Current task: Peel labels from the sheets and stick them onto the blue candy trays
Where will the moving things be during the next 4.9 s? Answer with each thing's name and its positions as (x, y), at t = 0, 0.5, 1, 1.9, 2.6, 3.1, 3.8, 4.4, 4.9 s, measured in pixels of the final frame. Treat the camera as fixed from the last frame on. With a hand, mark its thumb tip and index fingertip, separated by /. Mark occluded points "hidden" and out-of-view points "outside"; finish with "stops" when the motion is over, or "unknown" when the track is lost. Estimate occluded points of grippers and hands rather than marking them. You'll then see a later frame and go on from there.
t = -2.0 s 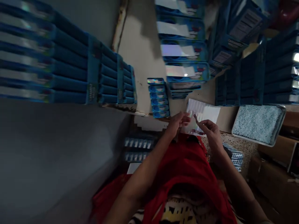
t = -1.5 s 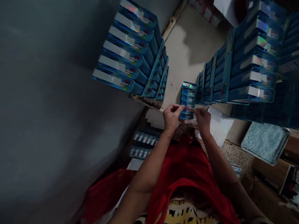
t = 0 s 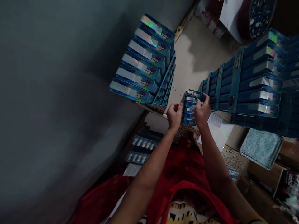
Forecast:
holographic label sheet: (218, 132) (218, 132) (218, 132) (215, 132) (211, 134) (215, 132) (215, 128) stops
holographic label strip: hidden (188, 111) (188, 104) (191, 105) stops
holographic label strip: hidden hidden hidden hidden hidden hidden (213, 134) (188, 110) (188, 110)
left hand: (182, 103)/(181, 105) (185, 109)/(182, 112) (185, 102)/(183, 105) (205, 131)/(201, 130) (215, 120)/(214, 120) (216, 117)/(217, 118) (213, 130)/(206, 130) (184, 108)/(183, 110) (185, 109)/(183, 110)
right hand: (199, 99)/(203, 95) (194, 106)/(199, 101) (195, 104)/(198, 97) (219, 132)/(217, 129) (218, 125)/(216, 119) (226, 135)/(224, 134) unknown

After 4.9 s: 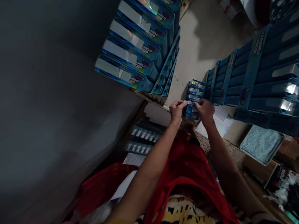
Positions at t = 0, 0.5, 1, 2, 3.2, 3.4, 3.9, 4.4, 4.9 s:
holographic label sheet: (217, 123) (217, 123) (217, 123) (217, 123) (217, 123) (218, 125) (210, 129) (212, 133) (215, 125)
holographic label strip: (195, 111) (195, 112) (194, 118) (189, 109) (185, 109) hidden hidden hidden hidden
left hand: (188, 101)/(185, 103) (184, 101)/(182, 102) (189, 116)/(192, 119) (185, 107)/(183, 110) (181, 110)/(177, 113) (196, 126)/(192, 128) (217, 119)/(216, 116) (216, 117)/(214, 119) (218, 111)/(216, 112)
right hand: (194, 102)/(197, 105) (198, 102)/(200, 108) (201, 104)/(201, 113) (195, 108)/(201, 102) (196, 110)/(198, 111) (209, 122)/(209, 120) (217, 132)/(216, 126) (218, 123)/(217, 116) (222, 124)/(221, 122)

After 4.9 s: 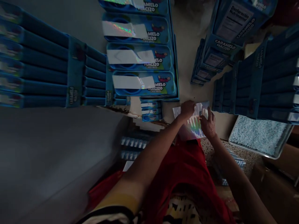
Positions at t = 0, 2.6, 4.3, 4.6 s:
six-pack of blue candy trays: (150, 110) (136, 105) hidden hidden
six-pack of blue candy trays: (138, 28) (138, 28) (47, 86) (126, 90)
left hand: (195, 105)/(194, 107) (118, 108)/(133, 101) (64, 109)/(91, 91) (124, 92)/(128, 83)
right hand: (200, 119)/(199, 117) (139, 115)/(146, 102) (42, 112)/(65, 39) unknown

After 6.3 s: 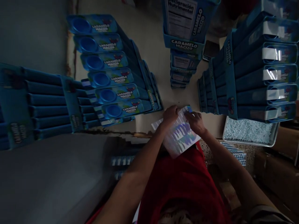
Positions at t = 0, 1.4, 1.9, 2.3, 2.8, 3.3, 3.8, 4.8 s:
holographic label strip: hidden (88, 17) (100, 24) (78, 15) stops
holographic label strip: hidden (117, 49) (52, 29) hidden (27, 19) (94, 34) (87, 38) (87, 38)
left hand: (179, 109)/(180, 111) (68, 5)/(67, 13) (94, 20)/(92, 38) unknown
right hand: (189, 119)/(184, 115) (99, 7)/(113, 22) unknown

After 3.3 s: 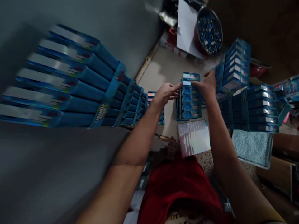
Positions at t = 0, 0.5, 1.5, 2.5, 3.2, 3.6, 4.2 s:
holographic label strip: hidden hidden hidden (207, 118) (187, 91) (188, 92) (185, 92)
left hand: (184, 84)/(176, 88) (201, 131)/(200, 127) (199, 123)/(199, 125) (201, 117)/(199, 118) (183, 87)/(180, 88) (178, 92)/(173, 92) (181, 137)/(177, 134)
right hand: (191, 81)/(199, 76) (207, 131)/(206, 130) (205, 132)/(201, 127) (212, 116)/(212, 119) (191, 89)/(194, 90) (192, 88)/(198, 86) (204, 134)/(208, 131)

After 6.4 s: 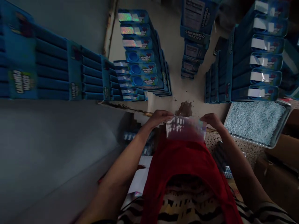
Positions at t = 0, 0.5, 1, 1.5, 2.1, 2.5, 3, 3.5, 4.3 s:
holographic label sheet: (186, 129) (187, 119) (190, 115) (191, 115) (179, 111) stops
holographic label strip: hidden hidden hidden hidden (171, 109) (147, 90) (135, 56) (145, 60) (122, 49)
holographic label strip: hidden hidden hidden hidden hidden (158, 113) (156, 92) (154, 76) (124, 67)
left hand: (173, 117)/(172, 115) (175, 109)/(176, 107) (174, 106)/(176, 103) (174, 103)/(177, 101) (158, 105)/(171, 105) (132, 90)/(138, 96) (119, 49)/(122, 59) (135, 57)/(134, 69) (115, 67)/(116, 78)
right hand: (198, 118)/(200, 120) (199, 114)/(200, 110) (178, 112)/(177, 105) (178, 117)/(177, 116) (169, 111)/(176, 113) (149, 86)/(160, 92) (141, 50)/(149, 57) (141, 47)/(161, 49) (126, 55)/(150, 52)

